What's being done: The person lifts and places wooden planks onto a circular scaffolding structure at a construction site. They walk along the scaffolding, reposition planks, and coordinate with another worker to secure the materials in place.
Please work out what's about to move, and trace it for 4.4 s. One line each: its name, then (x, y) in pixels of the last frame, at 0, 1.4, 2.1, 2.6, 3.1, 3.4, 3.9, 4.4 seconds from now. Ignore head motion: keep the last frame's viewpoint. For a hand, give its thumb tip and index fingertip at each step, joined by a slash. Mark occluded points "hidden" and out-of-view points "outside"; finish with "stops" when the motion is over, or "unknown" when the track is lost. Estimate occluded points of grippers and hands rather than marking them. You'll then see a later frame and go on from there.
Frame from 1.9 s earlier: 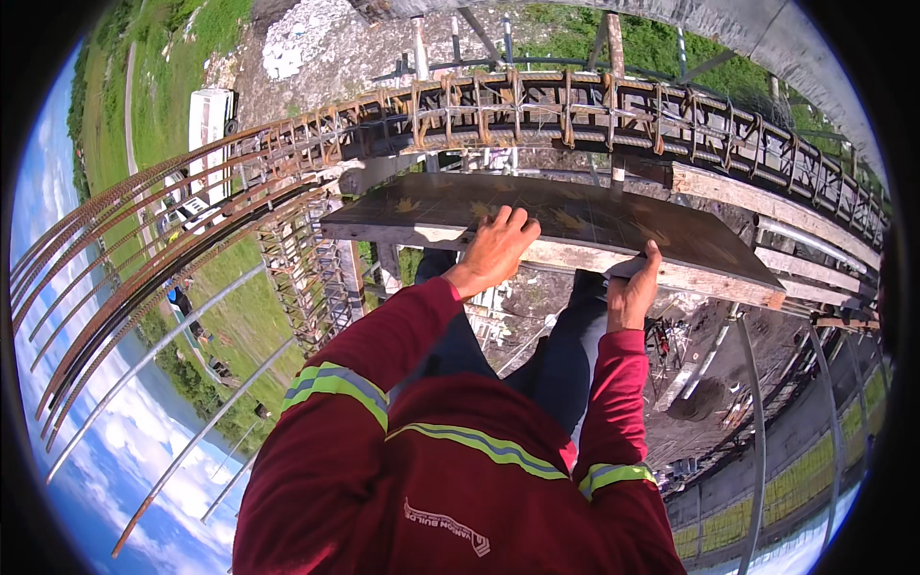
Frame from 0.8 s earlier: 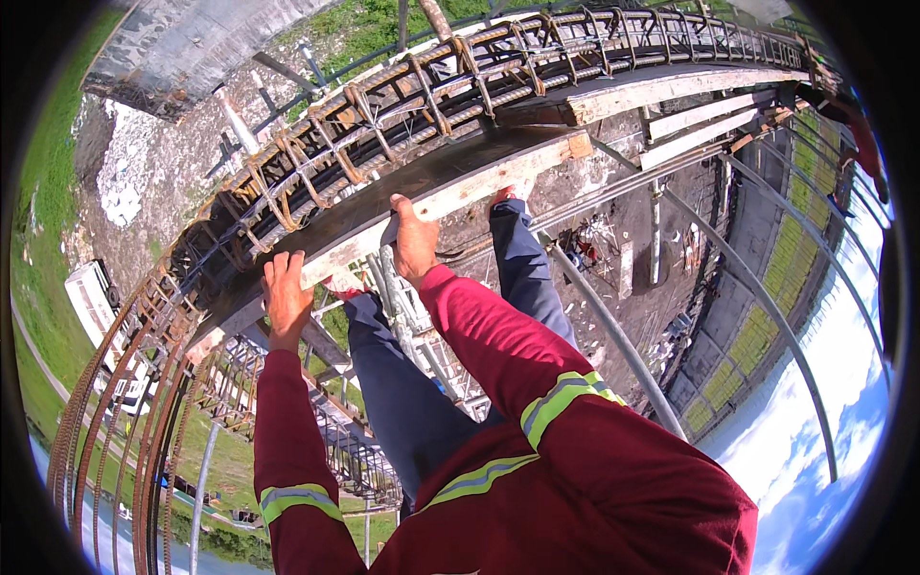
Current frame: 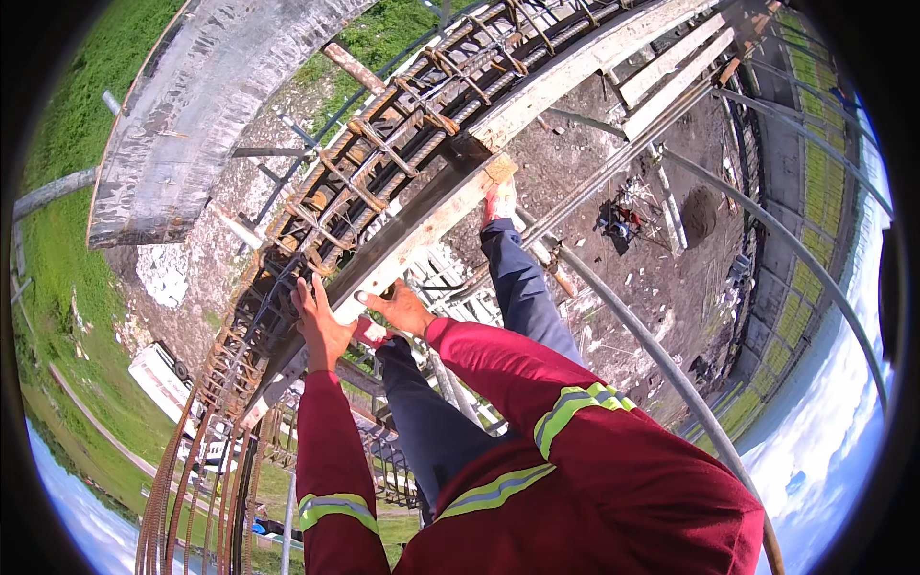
black plywood formwork panel with yellow crocodile logos: (371, 263) (366, 253) (370, 253) (393, 248) (395, 297) (400, 322) (447, 390) hidden
left hand: (354, 318)/(314, 275) (332, 333)/(300, 288) (330, 333)/(300, 289) (348, 327)/(315, 290) (320, 388)/(297, 390) (297, 383)/(308, 376) (338, 412)/(343, 402) outside/(366, 560)
right hand: (365, 298)/(389, 283) (519, 298)/(525, 287) (514, 297)/(523, 285) (440, 239)/(456, 228) (456, 250)/(464, 244) (461, 294)/(476, 280) (574, 293)/(574, 292) (875, 338)/(862, 305)

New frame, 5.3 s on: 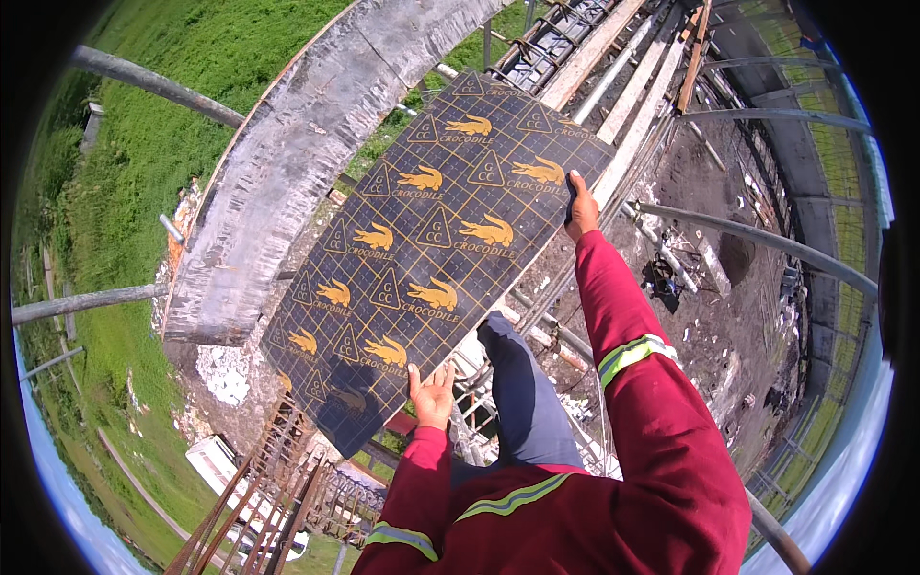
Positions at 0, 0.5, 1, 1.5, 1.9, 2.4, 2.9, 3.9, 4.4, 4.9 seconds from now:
black plywood formwork panel with yellow crocodile logos: (420, 252) (419, 244) (417, 230) (445, 198) (462, 177) (418, 181) (396, 262) stops
left hand: (408, 368)/(427, 358) (436, 365)/(424, 350) (412, 364)/(393, 333) (482, 255)/(456, 232) (524, 197)/(494, 180) (502, 181)/(479, 184) (539, 122)/(516, 128) (659, 135)/(652, 150) (639, 191)/(637, 203) (627, 185)/(622, 187)
right hand: (574, 174)/(566, 178) (615, 319)/(637, 318) (685, 434)/(684, 436) (670, 445)/(666, 448) (664, 447)/(658, 450) (789, 260)/(802, 256) (772, 235)/(770, 242) (686, 35)/(688, 40) unknown

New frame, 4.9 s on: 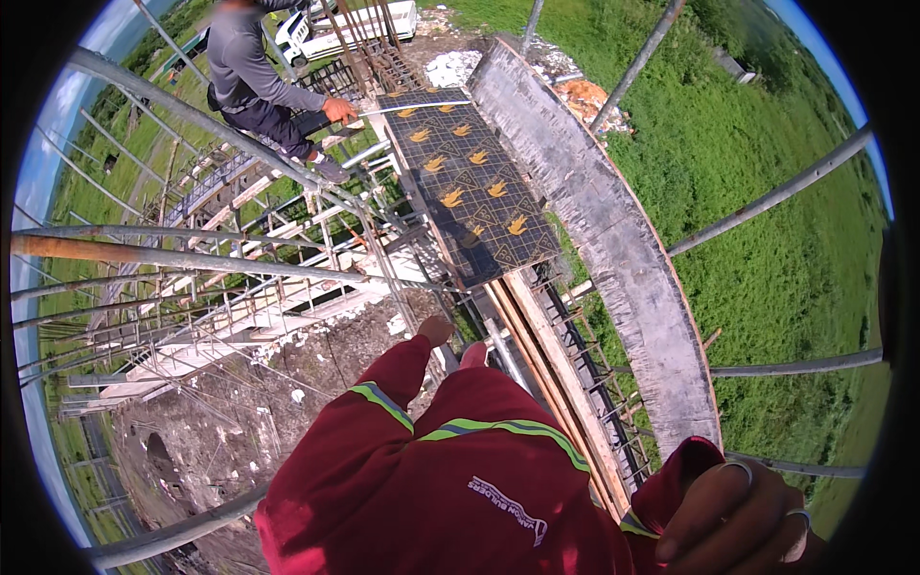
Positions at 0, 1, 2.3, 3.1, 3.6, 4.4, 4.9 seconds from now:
left hand: (447, 333)/(447, 333) (346, 162)/(327, 162) (359, 208)/(363, 207) (368, 170)/(369, 176) (417, 211)/(418, 203) (468, 295)/(462, 294) (456, 362)/(450, 359)

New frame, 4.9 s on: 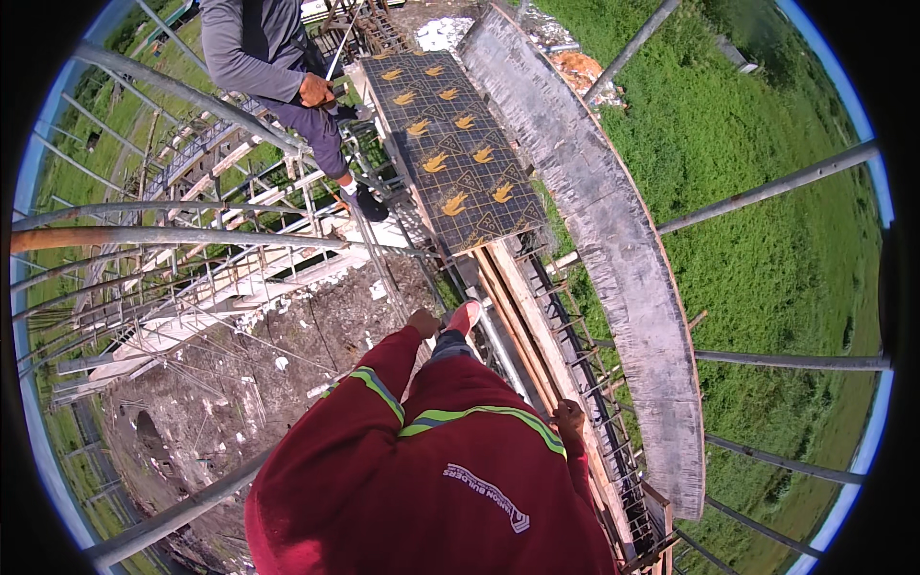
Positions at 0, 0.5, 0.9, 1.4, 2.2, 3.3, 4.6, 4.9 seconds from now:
left hand: (436, 332)/(430, 329) (436, 307)/(433, 303) (440, 321)/(441, 316) (441, 316)/(441, 311) (449, 312)/(445, 313) (446, 305)/(441, 308) (449, 295)/(446, 296) (450, 294)/(443, 295)
right hand: (560, 401)/(560, 400) (560, 412)/(558, 414) (558, 415)/(558, 414) (555, 427)/(557, 426) (553, 427)/(551, 428) (553, 422)/(552, 422) (552, 409)/(550, 409) (553, 402)/(551, 403)

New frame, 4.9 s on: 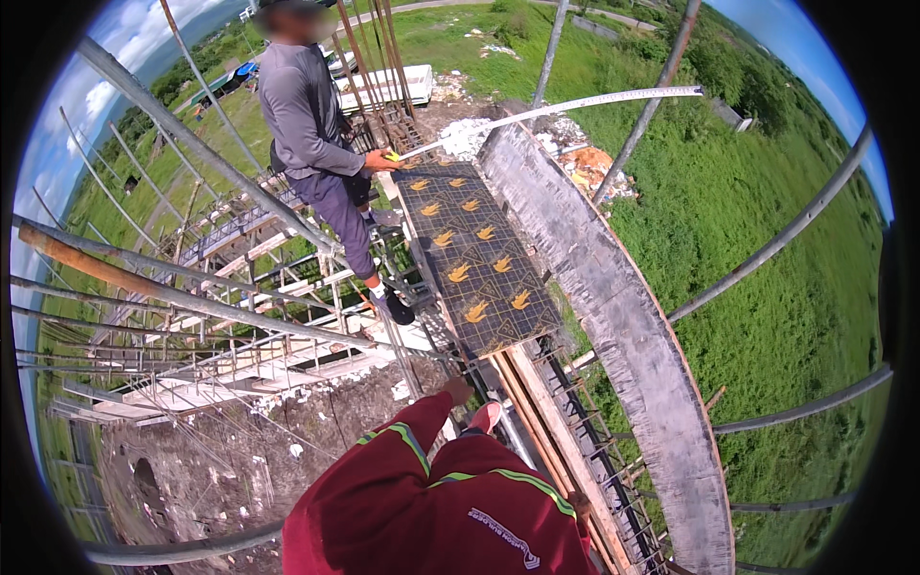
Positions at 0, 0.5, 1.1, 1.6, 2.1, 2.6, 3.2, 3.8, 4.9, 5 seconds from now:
left hand: (471, 394)/(465, 396) (469, 407)/(465, 408) (464, 416)/(462, 416) (467, 413)/(464, 414) (467, 413)/(466, 414) (466, 427)/(463, 424) (532, 418)/(539, 403) (634, 486)/(650, 469) (558, 445)/(560, 439) (519, 442)/(520, 434)
right hand: (571, 491)/(569, 493) (567, 494)/(562, 500) (570, 493)/(567, 494) (569, 490)/(569, 489) (575, 494)/(573, 494) (565, 505)/(563, 505) (568, 511)/(565, 506) (642, 504)/(645, 492) (592, 499)/(581, 506) (570, 517)/(566, 522)

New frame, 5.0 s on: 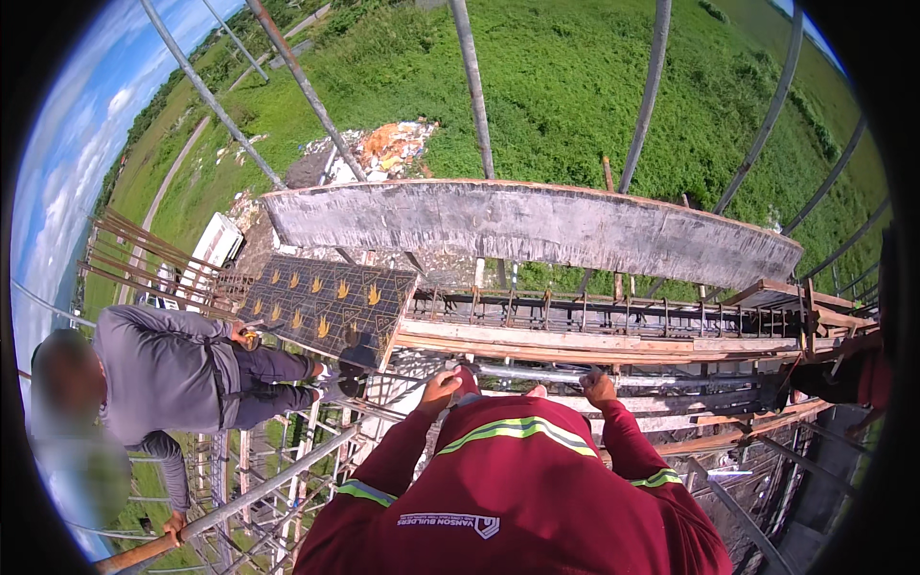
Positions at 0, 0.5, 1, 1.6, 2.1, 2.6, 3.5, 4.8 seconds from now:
left hand: (459, 380)/(458, 374) (434, 405)/(435, 410) (436, 318)/(437, 322) (457, 352)/(458, 355) (450, 325)/(450, 329) (454, 327)/(453, 329) (532, 447)/(535, 444) (518, 440)/(524, 438)
right hand: (581, 377)/(587, 382) (576, 441)/(578, 439) (580, 390)/(582, 388) (581, 431)/(582, 431) (557, 478)/(556, 480) (574, 464)/(573, 465) (643, 342)/(640, 344) (623, 376)/(622, 378)

